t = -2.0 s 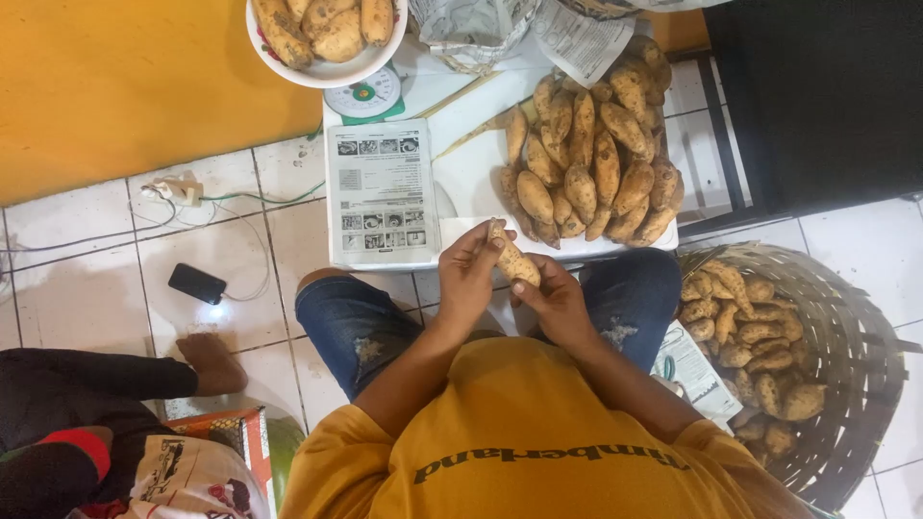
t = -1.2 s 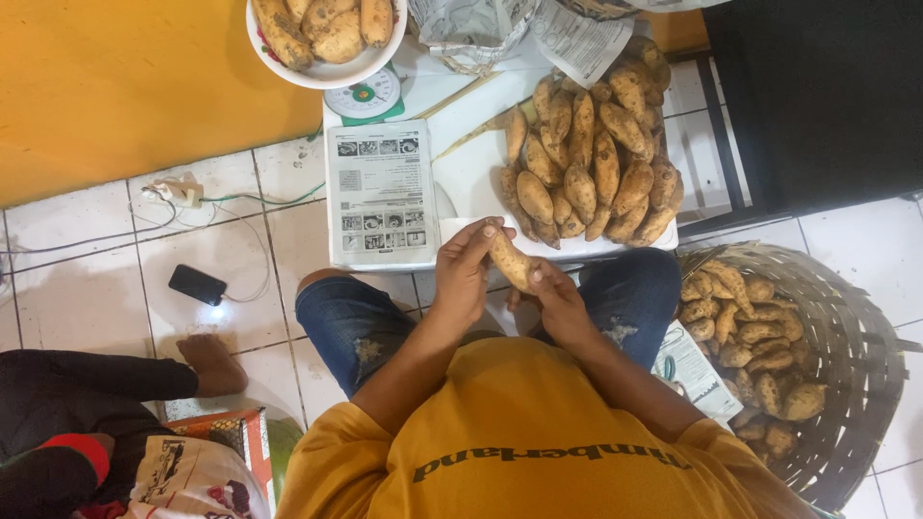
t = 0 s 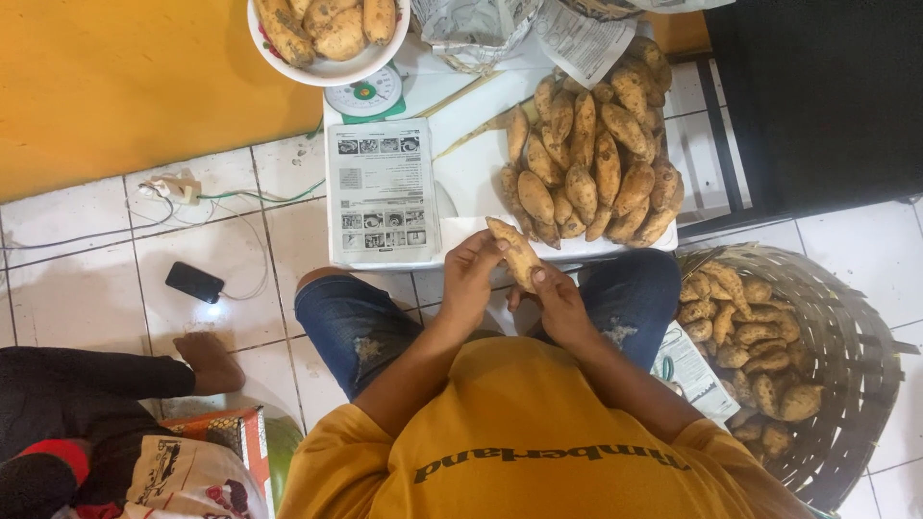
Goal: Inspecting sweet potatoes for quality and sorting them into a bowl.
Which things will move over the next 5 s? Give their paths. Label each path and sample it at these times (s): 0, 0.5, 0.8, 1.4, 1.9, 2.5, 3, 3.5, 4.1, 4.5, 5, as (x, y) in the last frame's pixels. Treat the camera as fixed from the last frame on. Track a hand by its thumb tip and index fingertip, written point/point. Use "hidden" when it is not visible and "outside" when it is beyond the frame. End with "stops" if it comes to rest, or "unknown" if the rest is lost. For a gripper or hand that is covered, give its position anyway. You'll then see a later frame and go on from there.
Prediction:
small tapered sweet potato: (515, 252) (515, 254) (516, 252) (513, 245) (513, 247) (542, 237) (547, 235) (536, 255) (519, 239) stops
left hand: (508, 244)/(513, 239) (510, 244)/(516, 236) (517, 254)/(514, 240) (526, 257)/(517, 225) (511, 242)/(514, 228) (533, 275)/(522, 246) (542, 280)/(531, 251) (541, 252)/(536, 234) (515, 236)/(509, 217) (509, 227)/(517, 213) (515, 240)/(505, 215)
right hand: (540, 270)/(514, 257) (537, 272)/(512, 262) (531, 272)/(509, 265) (520, 278)/(513, 263) (534, 263)/(525, 248) (562, 228)/(564, 204) (554, 232)/(553, 206) (553, 241)/(536, 215) (534, 256)/(532, 236) (530, 265)/(533, 244) (523, 266)/(534, 244)

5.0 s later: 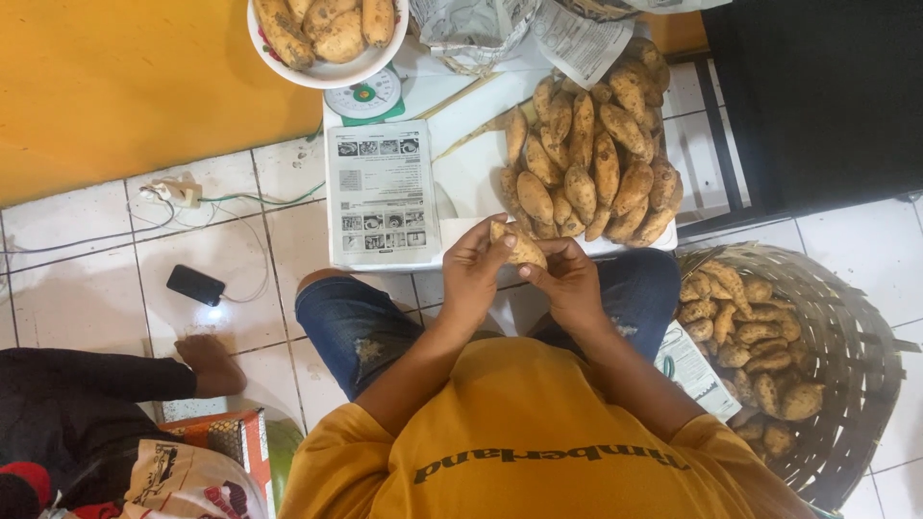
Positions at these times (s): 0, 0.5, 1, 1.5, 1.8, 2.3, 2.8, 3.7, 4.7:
small tapered sweet potato: (518, 245) (517, 243) (513, 239) (419, 179) (356, 79) outside (344, 16) stops
plump curved sweet potato: (535, 198) (535, 198) (535, 198) (535, 198) (535, 198) (535, 198) (535, 198) (535, 200) (522, 262)
left hand: (514, 241)/(504, 216) (501, 236)/(497, 211) (530, 256)/(516, 228) (434, 190)/(406, 171) (368, 113)/(338, 63) (356, 14)/outside (444, 81)/(430, 56) (528, 208)/(541, 184) (504, 241)/(530, 251)
right hand: (522, 268)/(533, 245) (540, 256)/(536, 240) (524, 269)/(536, 242) (583, 277)/(585, 269) (602, 283)/(605, 270) (602, 276)/(605, 268) (600, 279)/(601, 269) (594, 274)/(600, 266) (516, 266)/(529, 214)

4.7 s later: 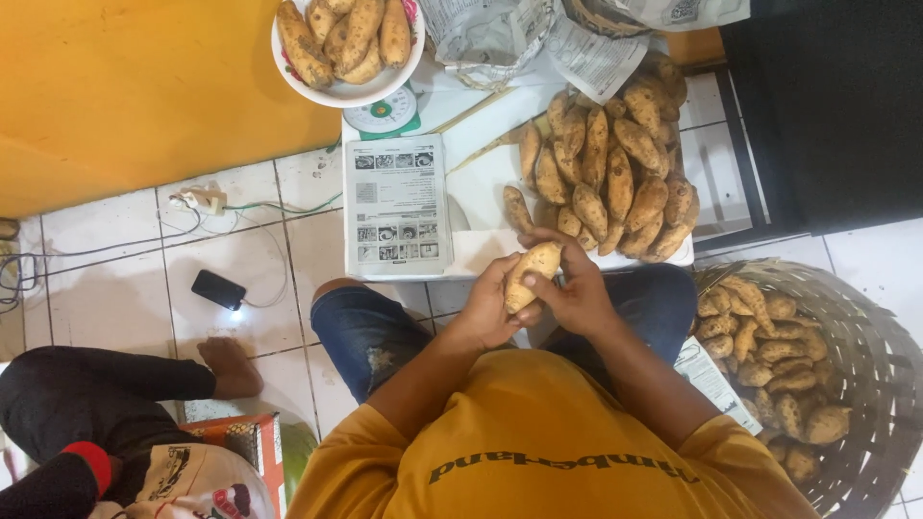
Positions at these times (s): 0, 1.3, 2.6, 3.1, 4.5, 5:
plump curved sweet potato: (531, 275) (538, 269) (527, 254) (527, 258) (520, 261) (530, 247)
left hand: (514, 254)/(539, 264) (531, 276)/(539, 254) (524, 266)/(515, 237) (524, 260)/(521, 235) (508, 255)/(507, 235) (499, 240)/(516, 233)
right hand: (524, 280)/(538, 228) (535, 268)/(541, 225) (541, 262)/(543, 240) (539, 267)/(540, 241) (545, 264)/(542, 240) (535, 269)/(548, 232)

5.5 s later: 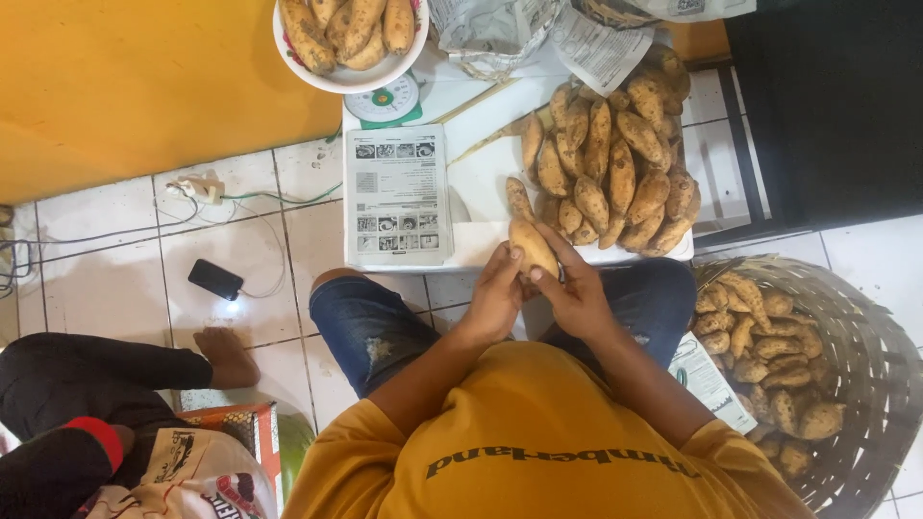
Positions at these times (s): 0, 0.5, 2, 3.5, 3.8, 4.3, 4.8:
plump curved sweet potato: (532, 249) (543, 272) (541, 269) (542, 263) (555, 267) (551, 276) (535, 259)
left hand: (516, 249)/(533, 242) (521, 259)/(549, 243) (536, 259)/(546, 267) (526, 251)/(550, 275) (544, 270)/(555, 286) (546, 290)/(556, 299) (513, 252)/(543, 272)
right hand: (534, 274)/(542, 229) (524, 267)/(538, 239) (550, 247)/(543, 233) (534, 275)/(551, 211) (549, 253)/(555, 225) (567, 227)/(551, 229) (535, 268)/(546, 215)

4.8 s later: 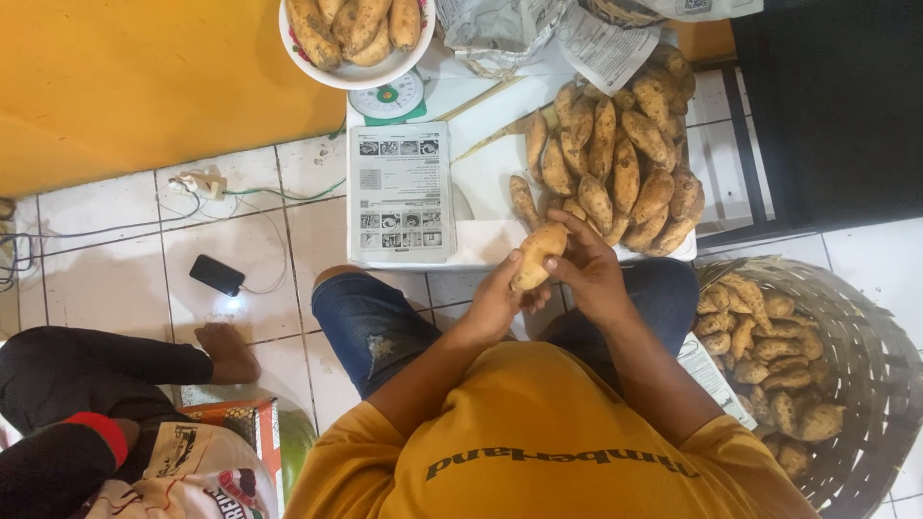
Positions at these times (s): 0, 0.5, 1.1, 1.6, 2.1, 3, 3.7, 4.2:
plump curved sweet potato: (538, 257) (532, 255) (532, 267) (534, 268) (533, 261) (332, 27) (339, 3) (335, 14)
left hand: (516, 249)/(546, 269) (534, 261)/(527, 250) (511, 241)/(538, 269) (515, 245)/(535, 273) (529, 263)/(536, 253) (344, 41)/(320, 36) (351, 1)/(323, 10) (520, 183)/(491, 162)
right hand: (538, 265)/(550, 213) (556, 248)/(553, 221) (544, 268)/(547, 235) (549, 255)/(550, 227) (570, 252)/(564, 227) (643, 272)/(646, 265) (641, 266)/(644, 258) (637, 271)/(640, 266)

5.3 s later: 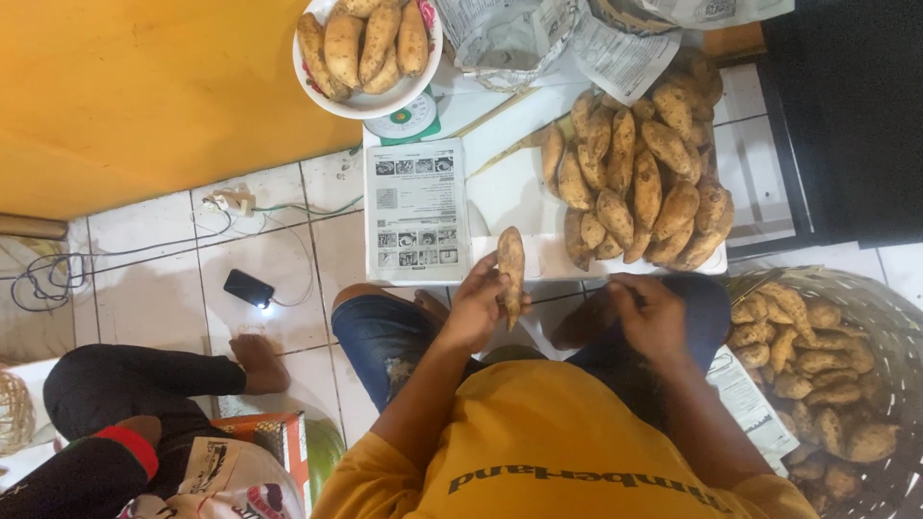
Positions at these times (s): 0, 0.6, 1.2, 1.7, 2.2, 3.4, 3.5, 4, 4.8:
slender dirt-speckled sweet potato: (511, 272) (532, 298) (535, 299) (539, 293) (538, 287) (547, 279) (547, 284) (555, 278) (543, 291)
left hand: (505, 278)/(505, 253) (513, 293)/(543, 289) (514, 282)/(542, 306) (521, 274)/(542, 303) (519, 277)/(544, 305) (538, 288)/(545, 311) (535, 284)/(542, 329) (540, 287)/(550, 314) (521, 280)/(552, 316)
right hand: (613, 286)/(612, 278) (532, 297)/(531, 259) (538, 300)/(532, 271) (537, 299)/(535, 251) (544, 289)/(545, 249) (553, 275)/(552, 251) (556, 277)/(550, 250) (553, 279)/(553, 259) (560, 276)/(544, 247)

